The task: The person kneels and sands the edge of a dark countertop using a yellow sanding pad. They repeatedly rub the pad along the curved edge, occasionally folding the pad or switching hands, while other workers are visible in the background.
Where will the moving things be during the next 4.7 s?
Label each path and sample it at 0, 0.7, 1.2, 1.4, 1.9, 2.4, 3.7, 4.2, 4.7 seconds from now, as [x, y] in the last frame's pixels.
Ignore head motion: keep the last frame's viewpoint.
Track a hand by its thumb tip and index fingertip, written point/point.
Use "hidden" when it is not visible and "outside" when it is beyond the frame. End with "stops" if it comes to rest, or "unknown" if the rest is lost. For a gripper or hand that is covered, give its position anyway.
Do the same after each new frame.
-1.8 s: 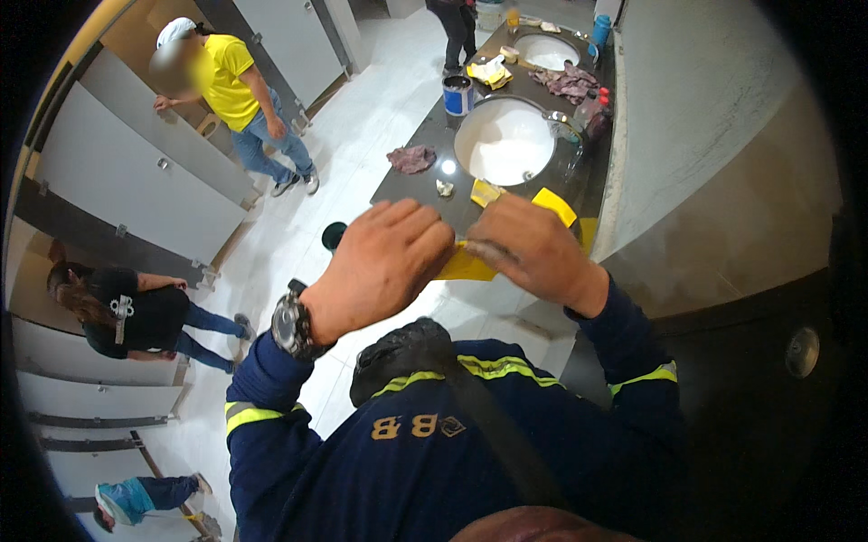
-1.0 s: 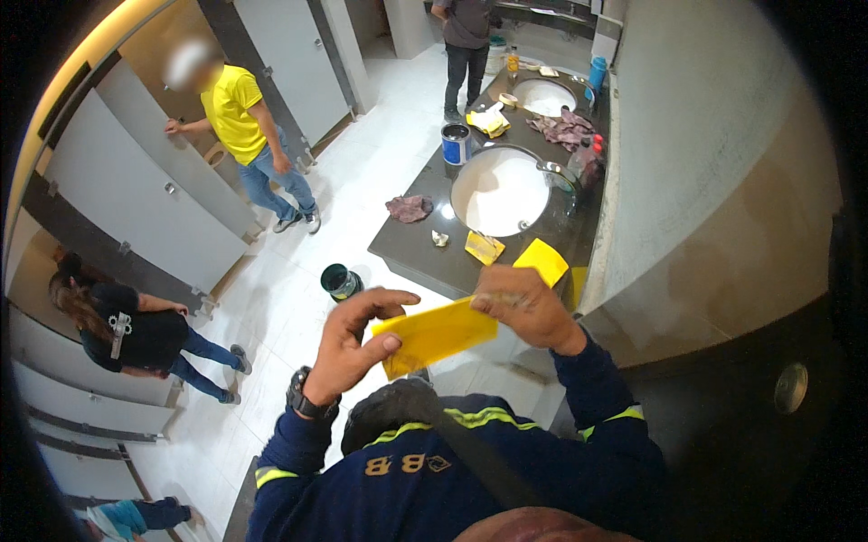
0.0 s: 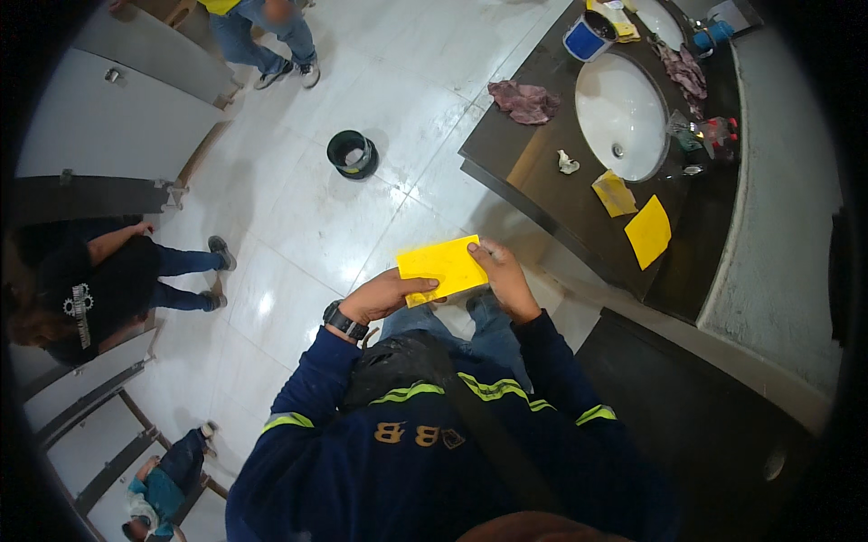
folded yellow sandpaper: [442, 268] [443, 218] [412, 169] [424, 152] [448, 154] [441, 150] [473, 138] [463, 169] [468, 150]
left hand: [432, 280]/[441, 270] [449, 244]/[436, 218] [423, 167]/[421, 153] [426, 151]/[433, 146] [449, 151]/[451, 150] [434, 145]/[437, 136] [482, 154]/[462, 128] [476, 163]/[462, 138] [473, 165]/[465, 136]
right hand: [469, 245]/[465, 247] [459, 208]/[448, 212] [451, 218]/[449, 207] [511, 236]/[518, 221] [559, 222]/[576, 217] [569, 223]/[582, 214] [559, 218]/[567, 210] [559, 215]/[565, 209] [574, 212]/[582, 204]

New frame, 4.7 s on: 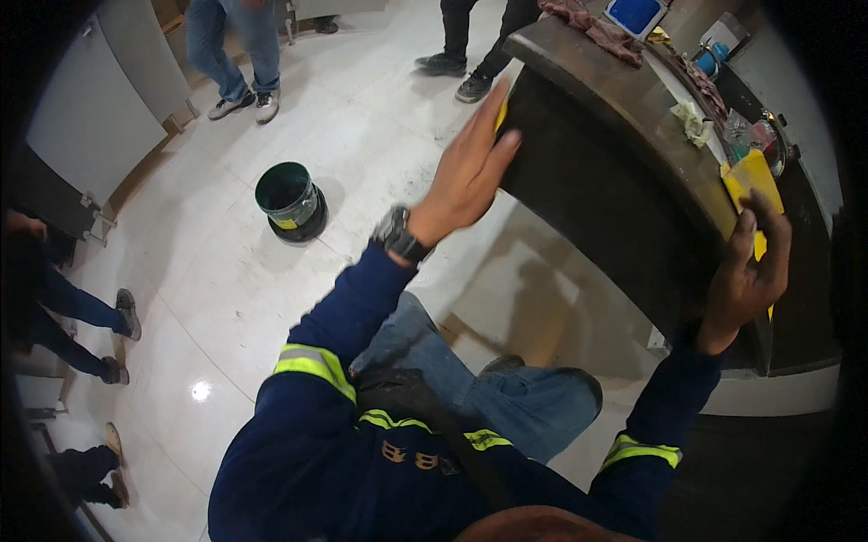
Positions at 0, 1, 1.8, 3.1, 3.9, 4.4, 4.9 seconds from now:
folded yellow sandpaper: [502, 112] [481, 154] [510, 162] [532, 143] [514, 154] [504, 161] [504, 167]
left hand: [511, 144]/[496, 85] [493, 165]/[478, 116] [541, 181]/[491, 115] [586, 181]/[512, 81] unknown
right hand: [749, 206]/[756, 186] [716, 184]/[736, 170] [715, 177]/[729, 165] [716, 182]/[730, 167] [717, 177]/[727, 163] stops

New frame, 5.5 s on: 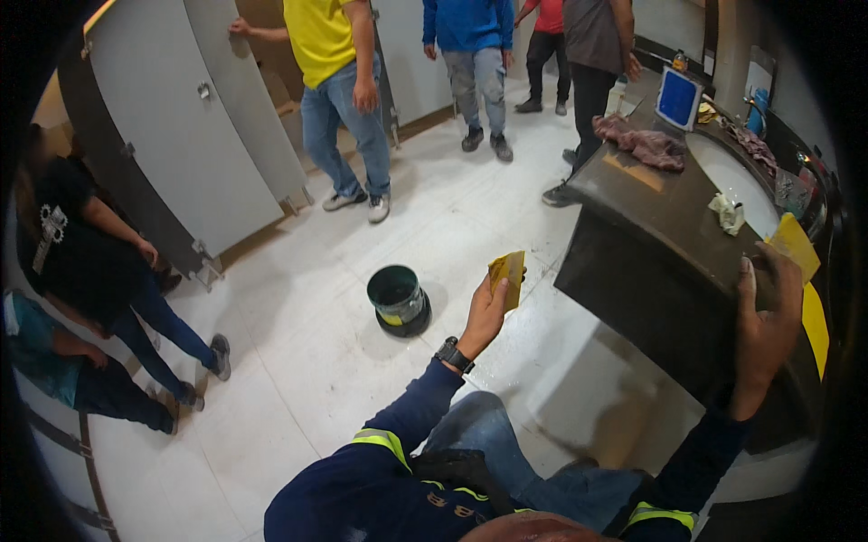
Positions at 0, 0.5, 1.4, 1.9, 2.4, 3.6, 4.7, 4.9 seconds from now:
folded yellow sandpaper: [507, 278] [560, 227] [550, 259] [548, 254] [548, 222] [555, 277] [555, 245] [565, 256]
left hand: [506, 278]/[512, 267] [563, 253]/[561, 213] [558, 265]/[561, 230] [557, 263]/[557, 228] [555, 264]/[558, 232] [568, 266]/[565, 224] [570, 256]/[562, 221] [576, 265]/[562, 220]

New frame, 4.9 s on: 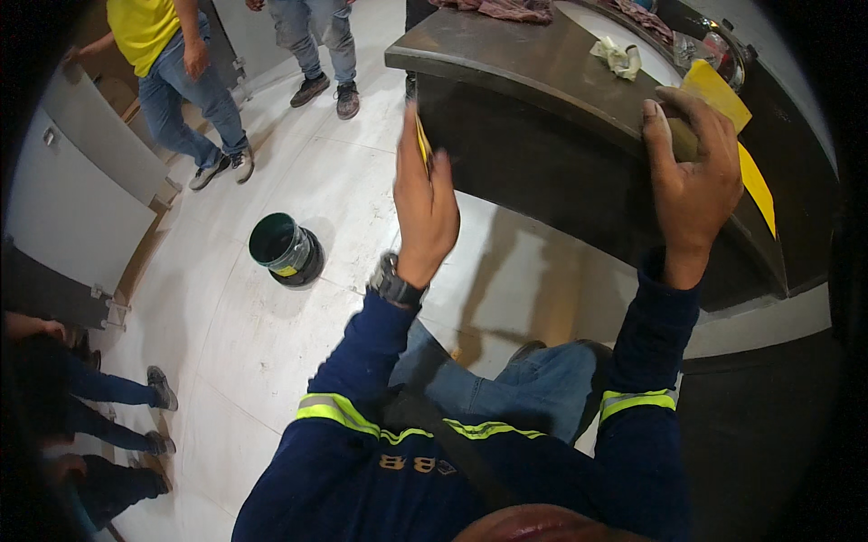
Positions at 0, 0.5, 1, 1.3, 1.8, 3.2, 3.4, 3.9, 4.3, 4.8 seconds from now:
folded yellow sandpaper: [423, 141] [434, 145] [466, 113] [450, 108] [421, 118] [409, 147] [411, 109] [407, 150] [410, 168] [406, 163]
left hand: [438, 147]/[409, 103] [468, 145]/[415, 96] [522, 157]/[433, 91] [514, 145]/[415, 83] [447, 124]/[408, 82] [440, 130]/[419, 117] [442, 101]/[428, 95] [447, 126]/[428, 127] [448, 140]/[428, 143] [446, 145]/[419, 133]
right hand: [646, 107]/[664, 89] [653, 104]/[665, 90] [659, 109]/[671, 93] [662, 112]/[674, 97] [662, 114]/[672, 96] [663, 112]/[675, 93] [666, 109]/[675, 90] [665, 107]/[675, 91] [665, 108]/[674, 93] [658, 110]/[670, 95]

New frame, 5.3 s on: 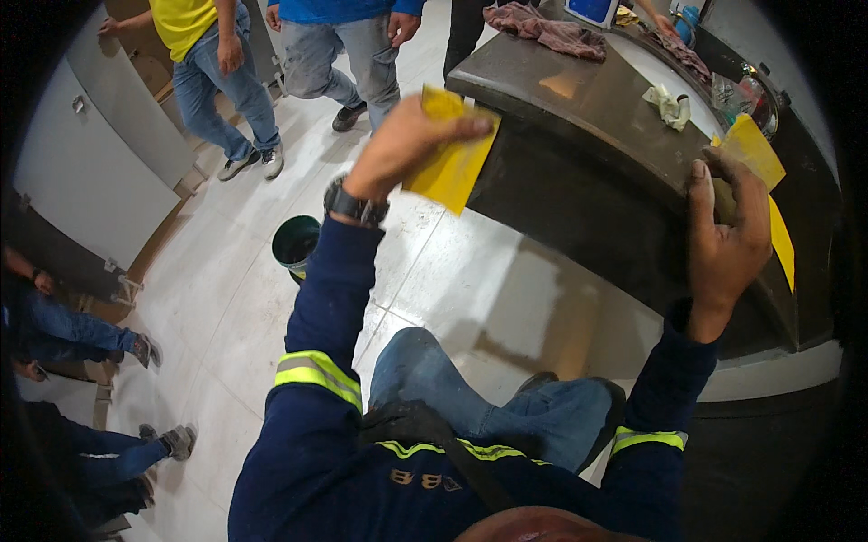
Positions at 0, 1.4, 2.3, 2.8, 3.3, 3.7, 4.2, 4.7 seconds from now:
folded yellow sandpaper: [452, 152] [439, 276] [780, 236] [775, 230] [699, 268] [516, 254] [478, 199] [503, 214]
left hand: [477, 142]/[461, 126] [448, 249]/[438, 252] [469, 101]/[460, 74] [464, 112]/[454, 94] [480, 100]/[475, 90] [487, 160]/[481, 112] [462, 170]/[440, 137] [456, 168]/[451, 154]
right hand: [698, 167]/[710, 151] [705, 175]/[721, 156] [793, 245]/[799, 227] [791, 238]/[798, 223] [735, 300]/[738, 270] [567, 256]/[538, 234] [511, 198]/[489, 171] [539, 226]/[544, 185]

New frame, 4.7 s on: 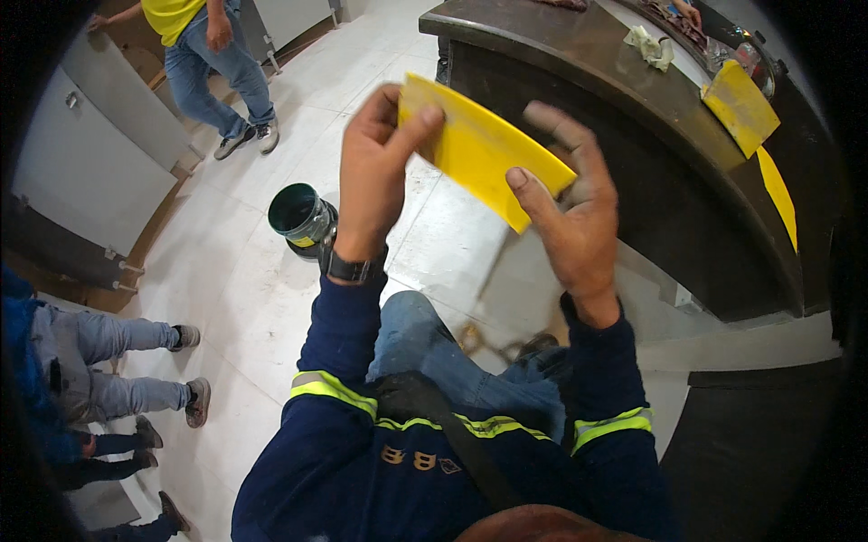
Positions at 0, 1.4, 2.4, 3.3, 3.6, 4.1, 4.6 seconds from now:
folded yellow sandpaper: [481, 149] [506, 203] [491, 226] [485, 214] [506, 229] [515, 217] [524, 201]
left hand: [432, 107]/[430, 98] [463, 191]/[468, 158] [496, 223]/[476, 228] [445, 92]/[430, 69] [449, 130]/[444, 113] [480, 189]/[443, 137] [470, 179]/[443, 139]
right hand: [517, 157]/[521, 118] [510, 189]/[506, 163] [501, 195]/[502, 200] [508, 201]/[519, 201] [528, 216]/[536, 213] [536, 204]/[543, 200] [547, 190]/[550, 187]

